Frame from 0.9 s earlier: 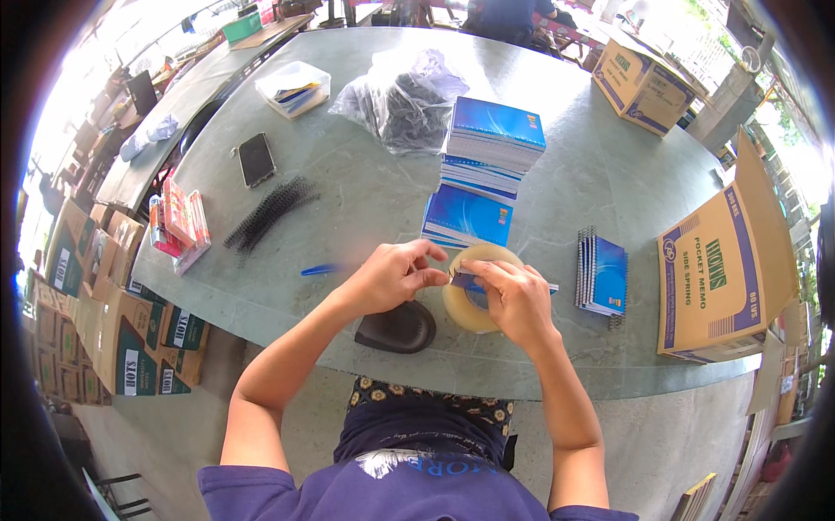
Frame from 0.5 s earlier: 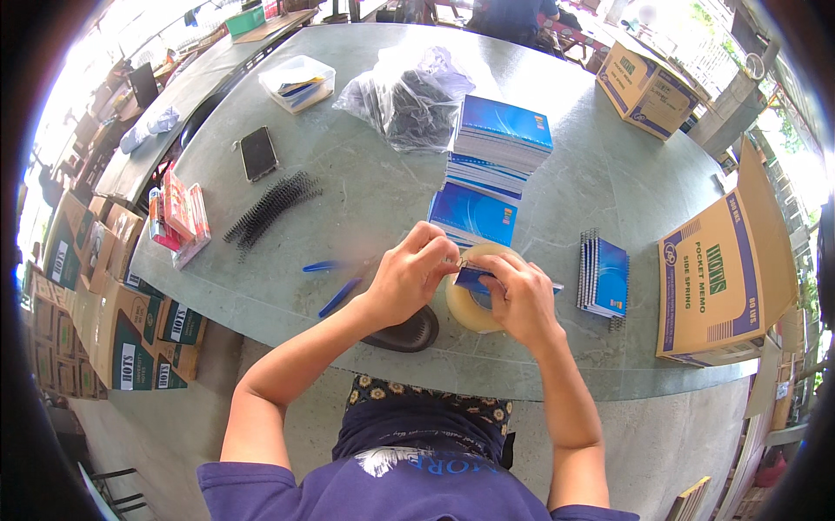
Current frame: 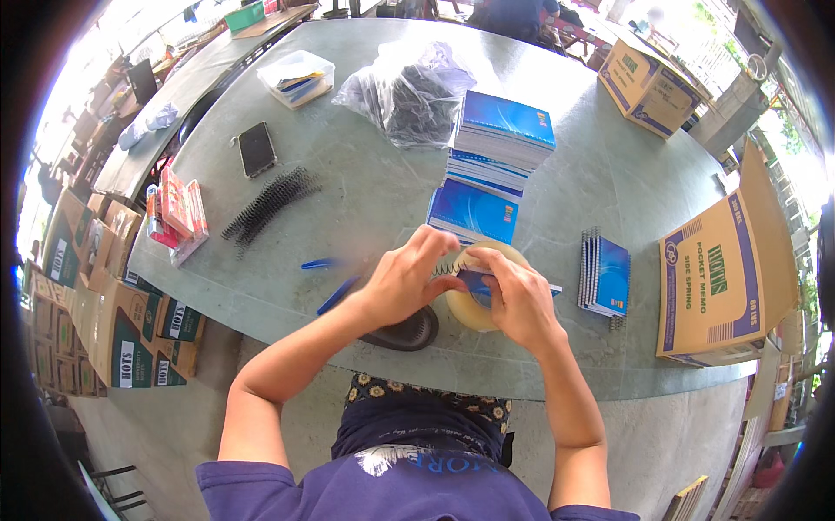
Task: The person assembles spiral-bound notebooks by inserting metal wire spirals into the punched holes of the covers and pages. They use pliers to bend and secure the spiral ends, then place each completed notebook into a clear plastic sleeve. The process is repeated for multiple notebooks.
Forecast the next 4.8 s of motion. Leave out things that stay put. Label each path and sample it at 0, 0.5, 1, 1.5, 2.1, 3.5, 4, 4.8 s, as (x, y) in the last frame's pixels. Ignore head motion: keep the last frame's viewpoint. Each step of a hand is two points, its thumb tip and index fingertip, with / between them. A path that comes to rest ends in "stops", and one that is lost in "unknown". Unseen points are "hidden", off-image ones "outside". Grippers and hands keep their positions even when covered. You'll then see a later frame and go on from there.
black wire spiral: (441, 268) (428, 259) (433, 244) (431, 236) (427, 225) (447, 260) (440, 256) (470, 277)
black rubber pad: (402, 327) (398, 310) (451, 296) (453, 304) (420, 333) (400, 322) (401, 322) (433, 279)
left hand: (455, 274)/(451, 256) (437, 324)/(448, 299) (433, 289)/(459, 270) (442, 286)/(454, 266) (427, 309)/(426, 292) (435, 269)/(445, 254) (404, 320)/(402, 284) (419, 270)/(429, 248)
right hand: (484, 284)/(474, 261) (474, 273)/(482, 253) (513, 289)/(514, 273) (508, 301)/(507, 285) (511, 284)/(514, 262) (477, 279)/(480, 267) (473, 273)/(483, 259) (508, 299)/(515, 282)

